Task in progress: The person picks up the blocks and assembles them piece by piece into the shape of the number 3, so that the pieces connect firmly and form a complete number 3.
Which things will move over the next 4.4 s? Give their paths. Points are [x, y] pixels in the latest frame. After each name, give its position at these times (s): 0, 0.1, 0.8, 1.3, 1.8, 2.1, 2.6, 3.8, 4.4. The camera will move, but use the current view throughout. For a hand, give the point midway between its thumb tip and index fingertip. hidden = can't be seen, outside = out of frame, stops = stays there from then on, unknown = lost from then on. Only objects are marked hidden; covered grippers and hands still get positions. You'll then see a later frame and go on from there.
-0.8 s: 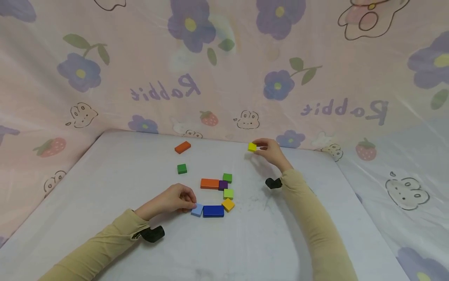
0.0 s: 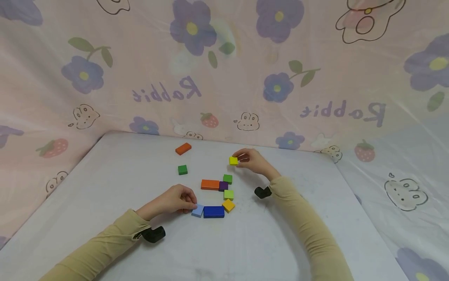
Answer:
yellow square block: [234, 161] [232, 163] [228, 167] [228, 168] stops
right hand: [237, 161] [235, 163] [231, 167] [230, 168] [230, 169] [229, 169] [229, 169] [228, 170] [232, 168]

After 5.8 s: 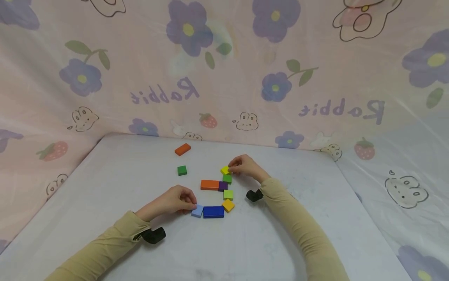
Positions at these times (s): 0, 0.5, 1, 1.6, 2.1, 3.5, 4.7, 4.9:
left hand: [197, 208] [197, 208] [195, 197] [186, 160] [178, 151] stops

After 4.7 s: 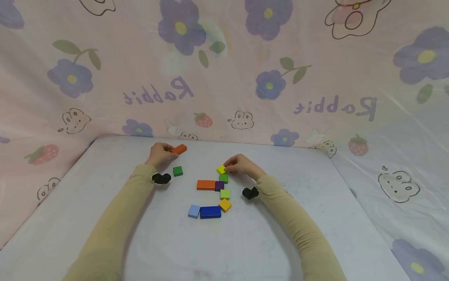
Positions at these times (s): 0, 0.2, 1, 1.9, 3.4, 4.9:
orange rectangular block: [179, 149] [178, 150] [185, 151] [202, 158] [209, 164] [210, 164]
left hand: [176, 153] [175, 154] [182, 154] [198, 161] [207, 166] [206, 164]

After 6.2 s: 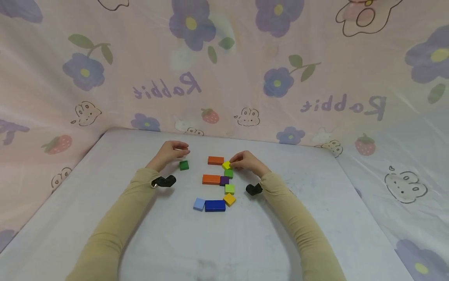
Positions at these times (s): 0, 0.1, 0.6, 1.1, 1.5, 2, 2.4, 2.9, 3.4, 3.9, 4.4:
dark green square block: [184, 165] [184, 165] [184, 165] [184, 165] [184, 164] [184, 165] [184, 164] [185, 163] [196, 161] [202, 161] [203, 161]
left hand: [189, 149] [185, 151] [181, 157] [182, 164] [182, 165] [183, 166] [183, 166] [186, 164] [196, 163] [202, 163] [203, 163]

